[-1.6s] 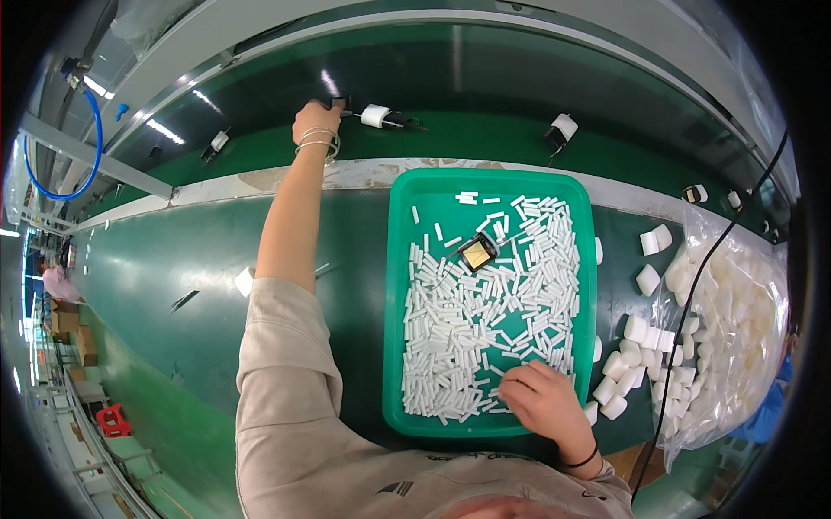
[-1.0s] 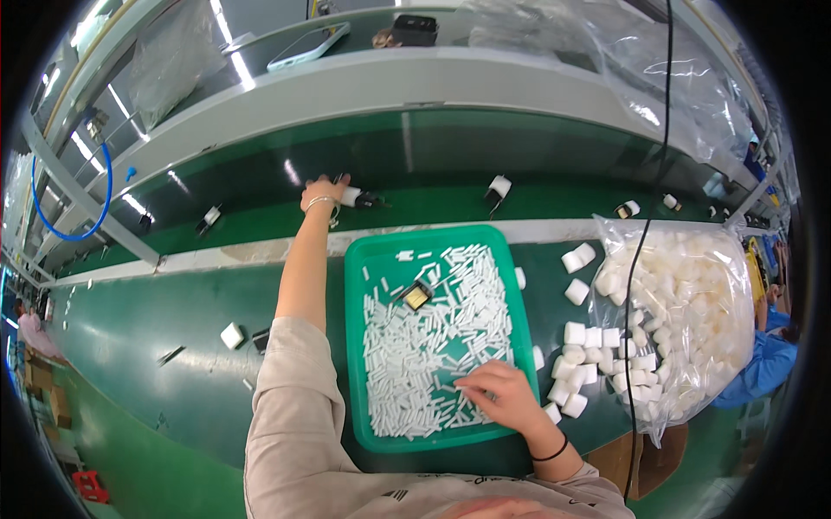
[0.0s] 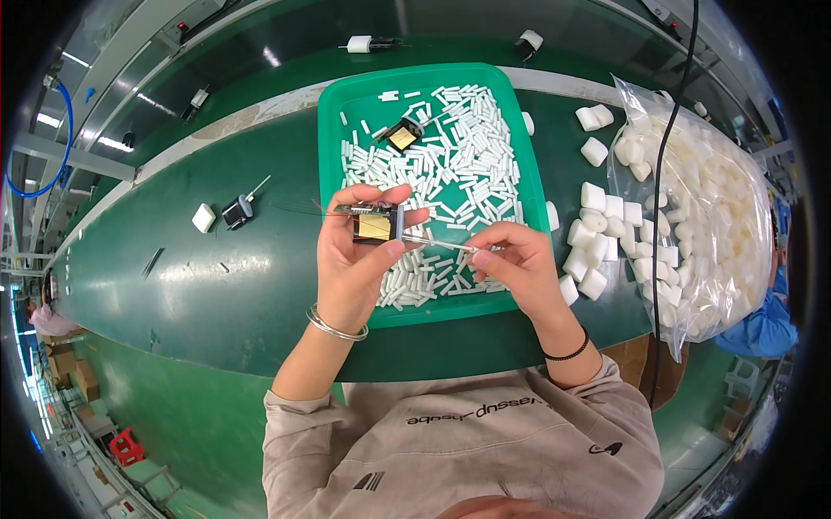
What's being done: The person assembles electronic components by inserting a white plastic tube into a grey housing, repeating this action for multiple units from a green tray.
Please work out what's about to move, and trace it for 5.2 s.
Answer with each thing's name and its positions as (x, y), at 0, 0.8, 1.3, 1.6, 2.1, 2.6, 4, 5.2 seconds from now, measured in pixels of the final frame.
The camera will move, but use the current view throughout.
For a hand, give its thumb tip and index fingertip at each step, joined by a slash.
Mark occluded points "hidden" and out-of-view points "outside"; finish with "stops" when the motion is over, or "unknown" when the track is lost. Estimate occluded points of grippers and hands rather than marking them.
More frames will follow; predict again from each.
battery and circuit board unit with grey housing: (375, 223) (375, 225) (402, 230) (397, 230) (398, 221) (369, 223) (372, 238) (202, 125)
white foam block: (593, 197) (593, 197) (593, 197) (593, 197) (593, 197) (573, 177) (448, 261) (213, 106)
small white tube: (469, 249) (460, 255) (456, 264) (459, 269) (447, 251) (434, 233) hidden hidden
left hand: (402, 247)/(374, 191) (408, 266)/(384, 226) (440, 287)/(429, 227) (442, 289)/(432, 235) (424, 267)/(401, 217) (411, 255)/(383, 207) (445, 294)/(393, 192) (211, 119)/(189, 123)
right hand: (475, 261)/(468, 247) (470, 261)/(470, 250) (469, 270)/(470, 260) (466, 274)/(468, 259) (585, 187)/(600, 171) (564, 184)/(572, 163) (457, 297)/(486, 269) (450, 286)/(448, 242)

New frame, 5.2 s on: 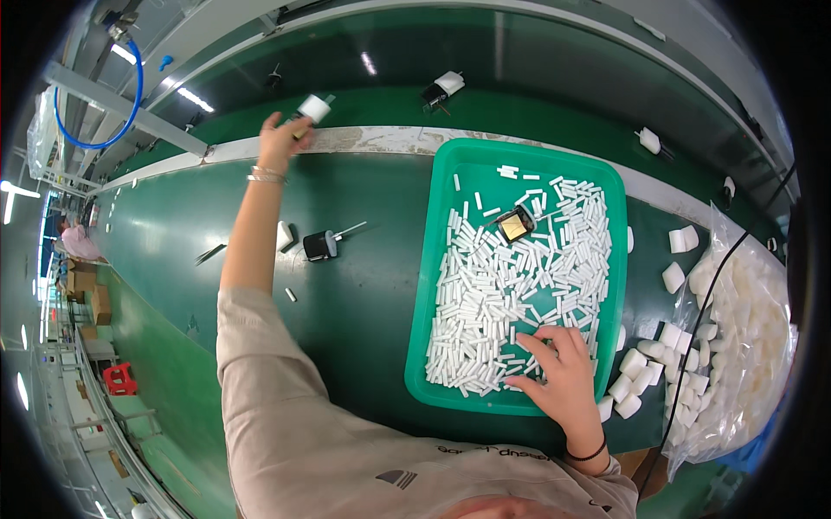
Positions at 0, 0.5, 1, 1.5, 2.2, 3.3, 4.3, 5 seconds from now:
battery and circuit board unit with grey housing: (297, 125) (437, 140) stops
battery and circuit board unit with grey housing: (514, 224) (514, 224) (533, 222) (503, 338) (520, 370) (508, 352) (494, 375) (499, 389)
white foam block: hidden hidden hidden (627, 349) (627, 349) (625, 341) (545, 376) (542, 410)
small white tube: hidden (522, 359) (546, 355) (575, 349) (537, 362) (532, 342) hidden hidden
left hand: (308, 121)/(282, 115) (388, 219)/(386, 196) (539, 235)/(536, 205) (511, 343)/(518, 316) (519, 369)/(537, 358) (514, 360)/(512, 321) (506, 374)/(506, 342) (522, 389)/(527, 357)
right hand: (516, 379)/(528, 341) (526, 366)/(531, 354) (524, 359)/(530, 353) (570, 356)/(574, 344) (547, 365)/(553, 360) (626, 339)/(639, 300) (533, 372)/(559, 343) (530, 387)/(572, 376)

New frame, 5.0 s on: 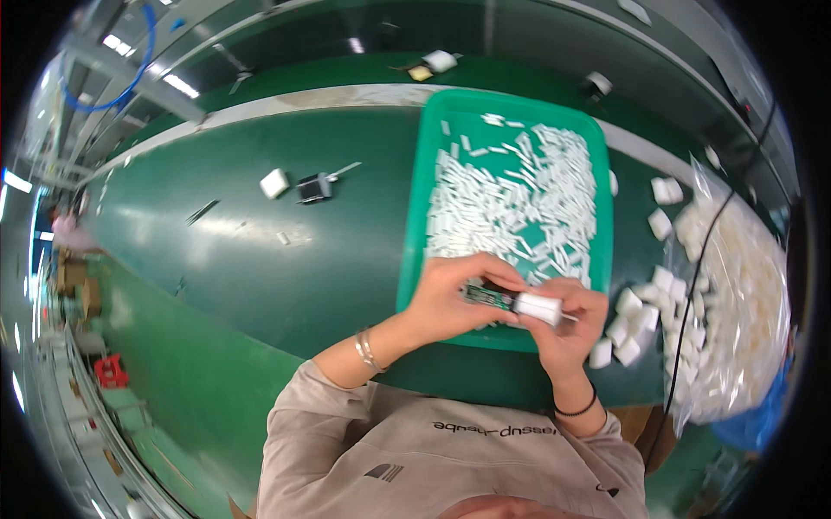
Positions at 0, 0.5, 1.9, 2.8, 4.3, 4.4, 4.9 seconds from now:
battery and circuit board unit with grey housing: (491, 296) (479, 260) (427, 72) stops
battery and circuit board unit with grey housing: (388, 31) (388, 31) (427, 67) (496, 275) (492, 276) stops
white foam block: (539, 308) (535, 281) (444, 62) stops
white foam block: (660, 224) (660, 224) (660, 224) (660, 224) (632, 219) (630, 231) (529, 295)
small white tube: hidden hidden hidden (556, 278) (502, 269) (503, 277) hidden
left hand: (514, 317)/(516, 280) (516, 309)/(525, 253) (426, 59)/(430, 58) (491, 290)/(487, 263) (477, 285)/(472, 253) (474, 292)/(469, 259) (488, 306)/(477, 266)
right hand: (522, 314)/(564, 297) (539, 318)/(552, 287) (527, 295)/(533, 285) (552, 287)/(554, 273) (624, 226)/(627, 212) (613, 244)/(616, 215) (517, 307)/(537, 274)

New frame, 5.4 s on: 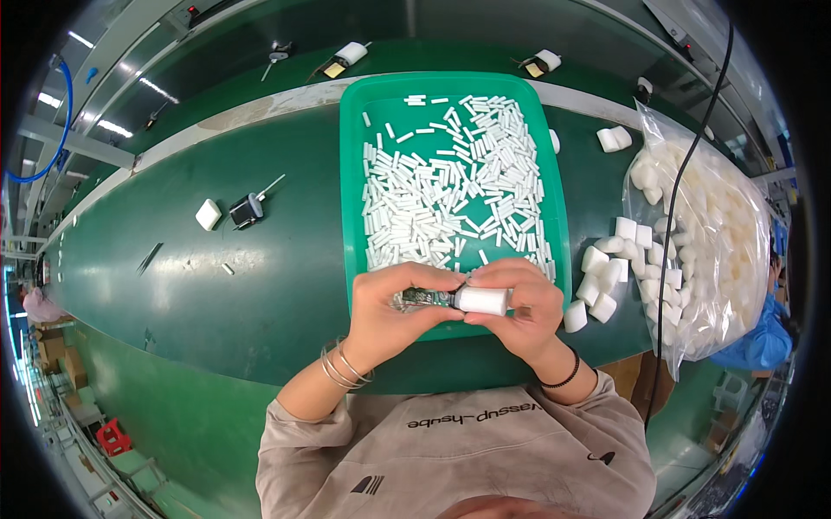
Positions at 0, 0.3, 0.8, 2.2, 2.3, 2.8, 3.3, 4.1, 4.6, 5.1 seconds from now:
battery and circuit board unit with grey housing: (427, 298) (345, 199) (227, 102) stops
battery and circuit board unit with grey housing: (279, 54) (279, 54) (279, 54) (408, 236) (411, 237) (439, 288) (424, 282) (389, 252) (409, 284) (431, 302)
white foam block: (483, 301) (400, 194) (201, 93) stops
white foam block: (554, 141) (554, 141) (554, 141) (554, 141) (554, 141) (554, 141) (554, 140) (508, 239) (483, 278) (485, 302)
small white tube: hidden hidden hidden (490, 275) (489, 276) (473, 281) (474, 272) (450, 242) (459, 283) hidden
left hand: (458, 312)/(446, 286) (390, 220)/(378, 185) (232, 86)/(190, 89) (422, 260)/(415, 218) (424, 261)/(417, 219) (464, 301)/(456, 269) (454, 296)/(444, 265) (417, 261)/(409, 234) (439, 303)/(417, 270) (459, 325)/(455, 291)
right hand: (465, 323)/(485, 301) (475, 296)/(498, 258) (472, 302)/(468, 271) (494, 282)/(492, 269) (493, 280)/(490, 270) (487, 282)/(492, 270) (561, 162)/(558, 142) (502, 252)/(508, 218) (486, 289)/(486, 260) (472, 335)/(501, 312)

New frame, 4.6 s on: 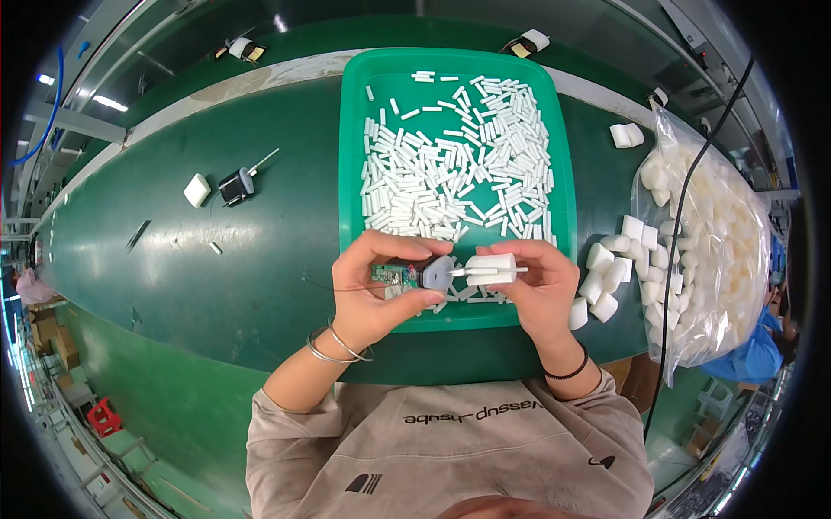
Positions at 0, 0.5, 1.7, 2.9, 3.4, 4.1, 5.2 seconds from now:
battery and circuit board unit with grey housing: (413, 274) (440, 293) (237, 44) stops
battery and circuit board unit with grey housing: hidden hidden (274, 39) (427, 229) (434, 237) (444, 273) (421, 251)
white foam block: (491, 269) (498, 297) (260, 34) stops
white foam block: (578, 313) (578, 313) (578, 313) (578, 313) (578, 313) (578, 313) (504, 247)
small white tube: hidden hidden hidden (524, 245) (521, 252) (480, 279) (466, 249)
left hand: (441, 293)/(419, 256) (460, 317)/(458, 281) (230, 40)/(194, 49) (447, 247)/(447, 210) (446, 252)/(448, 217) (460, 291)/(479, 260) (434, 269)/(420, 225)
right hand: (490, 280)/(492, 249) (474, 329)/(506, 305) (470, 301)/(461, 285) (517, 253)/(521, 239) (513, 258)/(519, 243) (487, 292)/(499, 277) (511, 264)/(519, 222)

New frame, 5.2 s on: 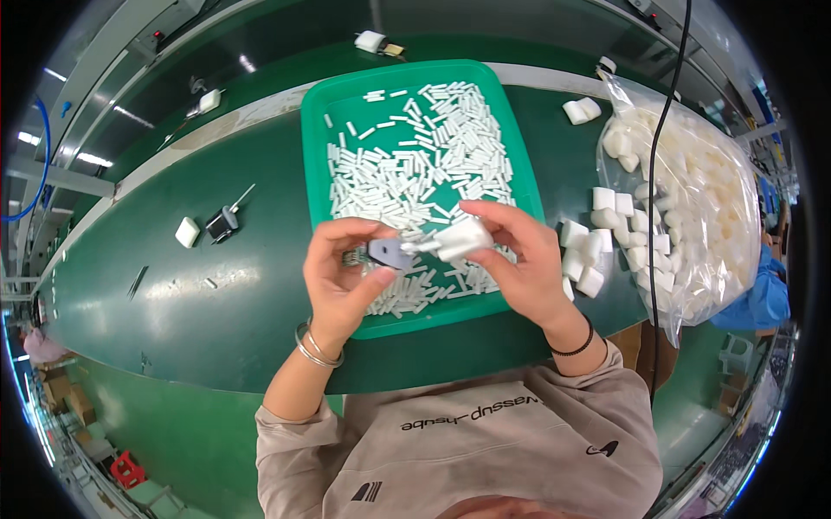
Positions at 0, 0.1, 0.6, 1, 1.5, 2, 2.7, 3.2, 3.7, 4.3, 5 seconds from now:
battery and circuit board unit with grey housing: (379, 254) (386, 262) (390, 276) (264, 164) (202, 137) (162, 121) stops
battery and circuit board unit with grey housing: (196, 84) (196, 84) (196, 84) (196, 84) (196, 84) (196, 84) (261, 32) (307, 54) (372, 234) (399, 258) (404, 257)
white foam block: (462, 239) (445, 260) (447, 273) (299, 143) (222, 117) (173, 103) stops
small white tube: hidden hidden hidden hidden hidden hidden hidden (455, 253) (473, 245) (457, 256) (456, 264)
left hand: (399, 270)/(378, 232) (414, 280)/(392, 242) (428, 294)/(415, 265) (296, 174)/(273, 142) (170, 126)/(154, 128) (194, 132)/(192, 129) (274, 50)/(244, 61) (306, 117)/(304, 90) (403, 254)/(369, 208) (432, 275)/(424, 232) (436, 285)/(426, 242)
right hand: (473, 254)/(470, 211) (450, 276)/(452, 226) (440, 293)/(464, 275) (479, 264)/(484, 201) (464, 292)/(452, 252) (463, 293)/(451, 259) (464, 285)/(459, 268) (465, 252)/(467, 246) (473, 248)/(464, 238) (466, 257)/(460, 248) (512, 239)/(515, 221)

